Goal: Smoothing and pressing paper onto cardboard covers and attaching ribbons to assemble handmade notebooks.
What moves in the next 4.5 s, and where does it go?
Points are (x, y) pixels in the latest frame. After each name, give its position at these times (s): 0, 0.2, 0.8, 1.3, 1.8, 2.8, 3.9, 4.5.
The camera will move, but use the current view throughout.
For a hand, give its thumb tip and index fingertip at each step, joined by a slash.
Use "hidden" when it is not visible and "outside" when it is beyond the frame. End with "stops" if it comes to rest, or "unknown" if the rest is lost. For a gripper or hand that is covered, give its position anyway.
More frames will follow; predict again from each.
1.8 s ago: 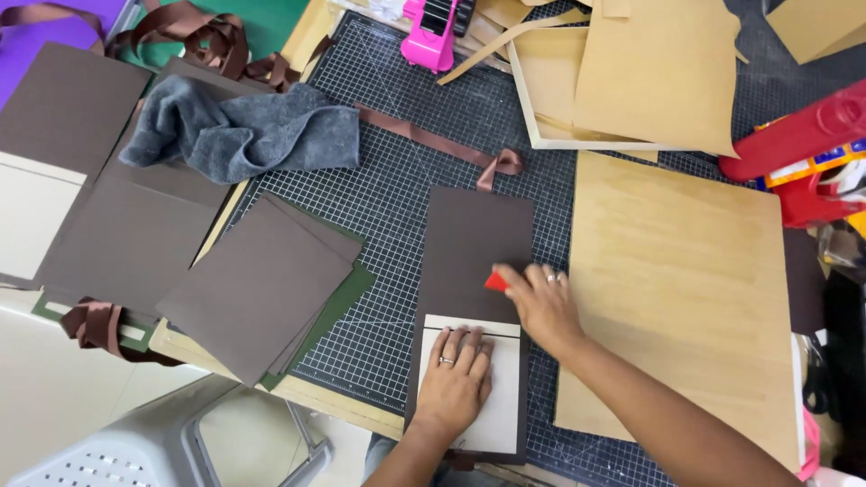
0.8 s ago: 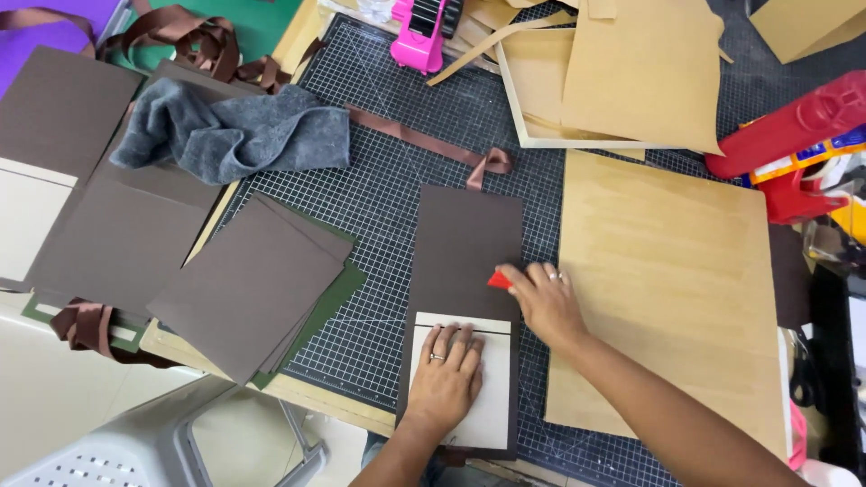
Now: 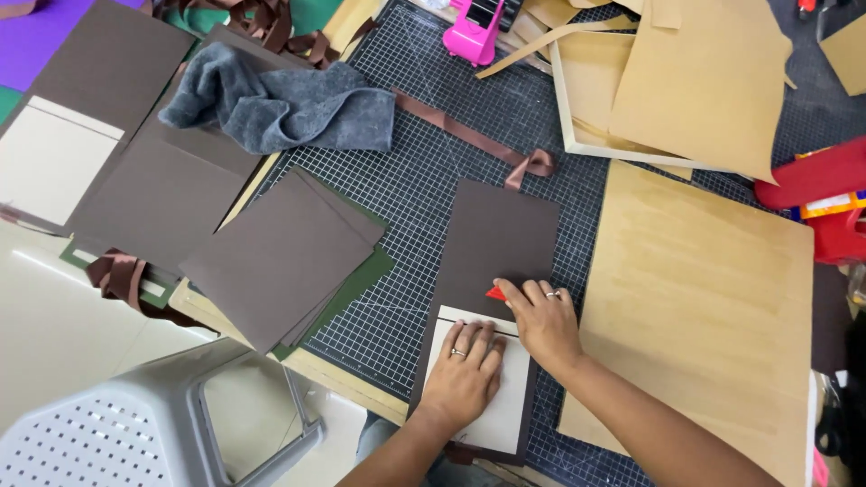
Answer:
red plastic scraper: (499, 292) (478, 287) (490, 284) (560, 273) (561, 223) (482, 309) (461, 258) (454, 249)
brown notebook cover with white panel and ribbons: (487, 317) (487, 317) (487, 317) (493, 315) (446, 284) (465, 292) (467, 295) (464, 299)
left hand: (503, 369)/(501, 341) (502, 370)/(501, 341) (500, 367)/(500, 342) (486, 254)/(461, 229) (402, 222)/(395, 232) (469, 353)/(464, 328) (469, 335)/(453, 297) (466, 354)/(454, 314)
right hand: (513, 300)/(501, 280) (490, 295)/(478, 273) (498, 292)/(487, 267) (554, 263)/(555, 261) (561, 218)/(556, 206) (484, 321)/(496, 317) (461, 271)/(478, 265) (457, 261)/(473, 255)

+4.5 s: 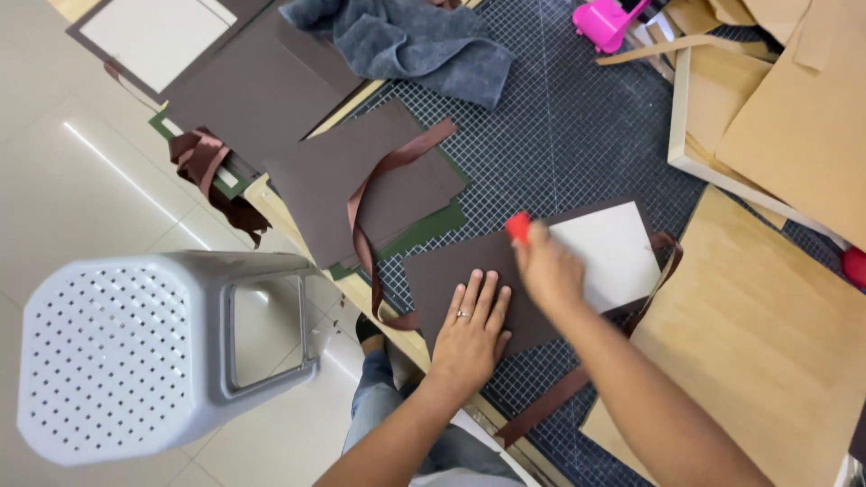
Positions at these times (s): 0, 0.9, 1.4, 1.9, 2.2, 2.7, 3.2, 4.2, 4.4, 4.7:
red plastic scraper: (518, 227) (450, 256) (452, 295) (439, 253) (435, 260) (450, 303) (454, 344) (567, 275) (583, 275) (562, 280)
brown notebook cover with white panel and ribbons: (521, 277) (546, 266) (545, 258) (547, 261) (547, 263) (548, 263) (546, 261) (538, 259) stops
left hand: (508, 332)/(507, 289) (507, 394)/(501, 341) (504, 392)/(500, 340) (507, 394)/(502, 342) (504, 390)/(500, 341) (441, 262)/(452, 259) (441, 259)/(450, 256) (465, 273)/(472, 251) (471, 298)/(477, 277) (475, 344)/(442, 303)
right hand: (519, 240)/(536, 239) (465, 264)/(456, 247) (468, 288)/(460, 279) (456, 254)/(447, 246) (451, 254)/(442, 244) (465, 309)/(457, 296) (475, 339)/(462, 329) (560, 291)/(572, 276) (574, 279)/(587, 268) (558, 289)/(570, 297)

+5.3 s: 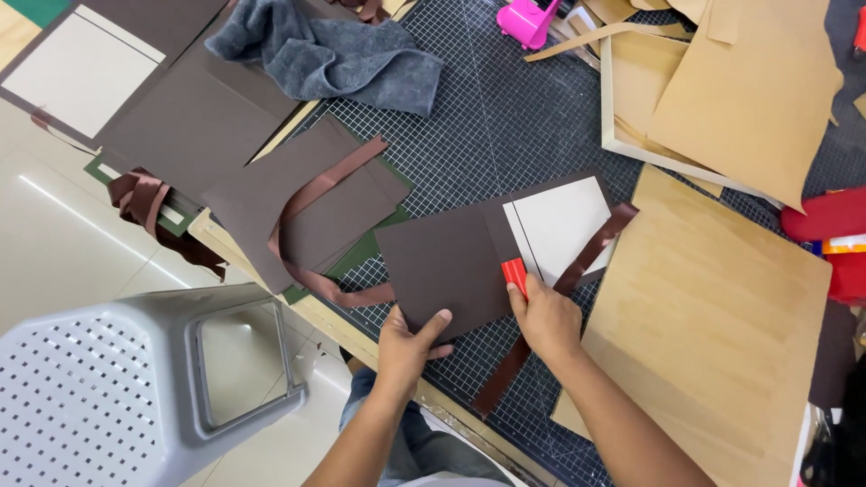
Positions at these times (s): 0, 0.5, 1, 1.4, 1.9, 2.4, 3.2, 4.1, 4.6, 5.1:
red plastic scraper: (514, 276) (511, 276) (507, 266) (488, 219) (501, 258) (480, 202) (482, 209) (512, 280) (513, 276) (493, 251)
left hand: (443, 313)/(425, 296) (449, 349)/(430, 361) (485, 298)/(476, 261) (486, 303)/(478, 263) (483, 300)/(473, 259) (487, 301)/(474, 261) (487, 298)/(473, 257) (489, 301)/(477, 261) (470, 293)/(460, 251) (471, 290)/(455, 248)
right hand: (513, 287)/(528, 298) (509, 288)/(525, 300) (502, 281)/(519, 293) (483, 235)/(500, 240) (494, 269)/(512, 277) (476, 220)/(493, 225) (482, 232)/(498, 237) (505, 295)/(525, 300) (517, 291)/(512, 266) (500, 260)/(497, 239)

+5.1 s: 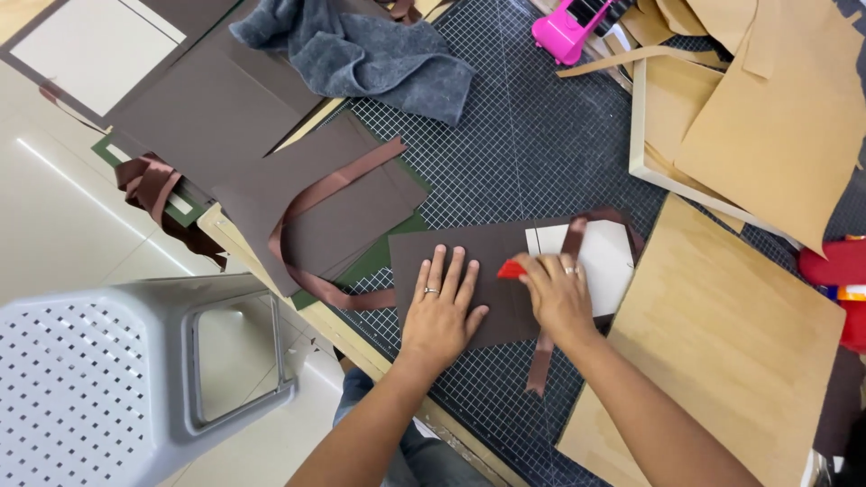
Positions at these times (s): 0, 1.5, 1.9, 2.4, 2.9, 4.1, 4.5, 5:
red plastic scraper: (513, 269) (600, 126) (510, 286) (515, 208) (505, 283) (511, 333) (496, 318) (512, 273)
right hand: (519, 279)/(518, 257) (586, 129)/(606, 110) (522, 290)/(511, 270) (521, 226)/(518, 203) (518, 287)/(509, 271) (519, 342)/(519, 321) (504, 326)/(512, 307) (509, 291)/(525, 273)

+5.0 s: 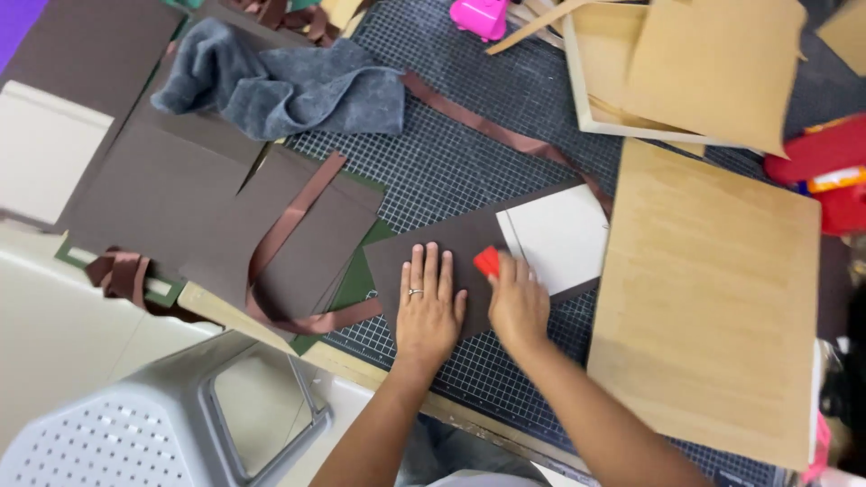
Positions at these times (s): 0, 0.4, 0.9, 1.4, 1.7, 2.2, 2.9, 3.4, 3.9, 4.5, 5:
red plastic scraper: (487, 262) (478, 232) (462, 229) (486, 224) (473, 230) (467, 238) (491, 256) (511, 270) (519, 284) (535, 269) (524, 284)
left hand: (464, 295)/(446, 256) (461, 300)/(447, 262) (462, 302)/(450, 262) (461, 303)/(449, 263) (460, 304)/(449, 264) (461, 301)/(449, 262) (460, 303)/(448, 263) (461, 302)/(449, 262) (462, 304)/(449, 264) (429, 334)/(432, 308) (402, 344)/(373, 321)
right hand: (489, 280)/(500, 258) (480, 251)/(490, 233) (471, 242)/(480, 224) (481, 239)/(493, 224) (475, 241)/(487, 227) (470, 246)/(485, 230) (486, 272)/(502, 258) (503, 289)/(518, 277) (509, 303)/(528, 290) (532, 284)/(546, 272) (522, 295)/(535, 280)

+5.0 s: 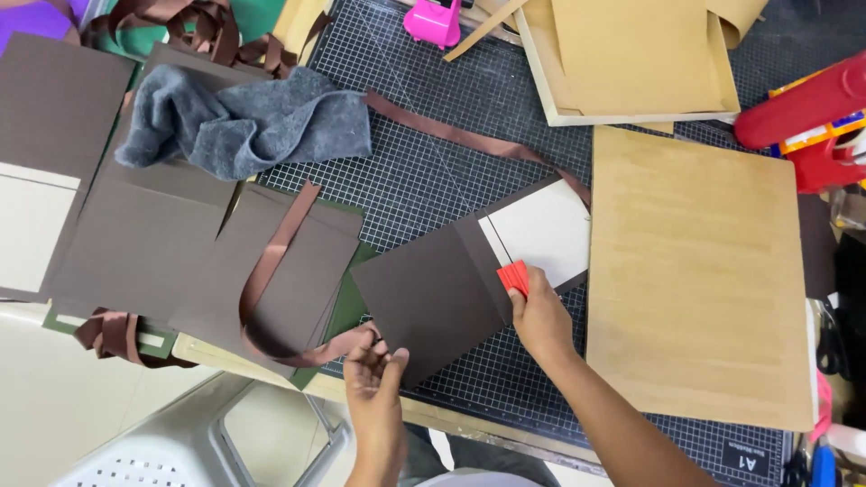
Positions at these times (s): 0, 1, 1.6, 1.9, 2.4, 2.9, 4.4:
red plastic scraper: (514, 279) (485, 282) (429, 208) (478, 232) (486, 312) (465, 250) (473, 245)
brown notebook cover with white panel and ribbons: (479, 271) (467, 255) (460, 246) (481, 282) (478, 291) (476, 288) (468, 283)
left hand: (400, 356)/(369, 337) (437, 328)/(434, 326) (427, 324)/(424, 326) (421, 342)/(417, 334) (439, 362)/(430, 337) (459, 332)/(453, 299) (449, 309)/(443, 282)
right hand: (513, 290)/(525, 274) (486, 293)/(499, 298) (433, 222)/(446, 222) (479, 238)/(492, 230) (501, 315)/(487, 293) (479, 258)/(477, 243) (468, 263)/(485, 268)

